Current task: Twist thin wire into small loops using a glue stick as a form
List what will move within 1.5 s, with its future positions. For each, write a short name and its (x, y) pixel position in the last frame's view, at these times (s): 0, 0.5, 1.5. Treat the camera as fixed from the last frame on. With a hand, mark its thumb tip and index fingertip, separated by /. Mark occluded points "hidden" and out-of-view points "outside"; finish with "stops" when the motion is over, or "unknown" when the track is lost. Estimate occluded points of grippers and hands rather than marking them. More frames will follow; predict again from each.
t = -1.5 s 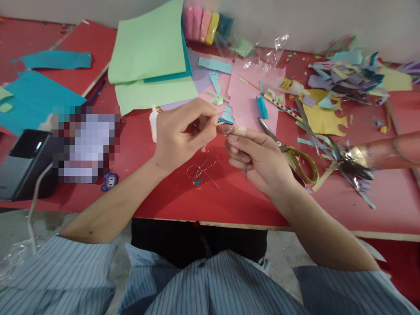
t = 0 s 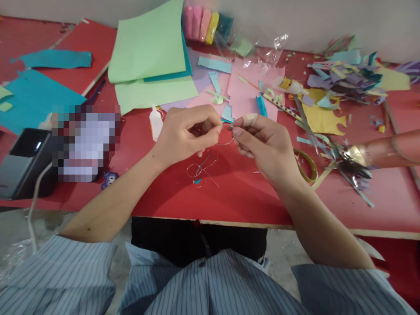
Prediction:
thin silver wire loop: (226, 136) (226, 143) (225, 165)
left hand: (217, 130)/(217, 139) (217, 136)/(216, 142) (216, 158)/(219, 165)
right hand: (229, 129)/(229, 130) (229, 135)/(225, 137) (227, 156)/(230, 160)

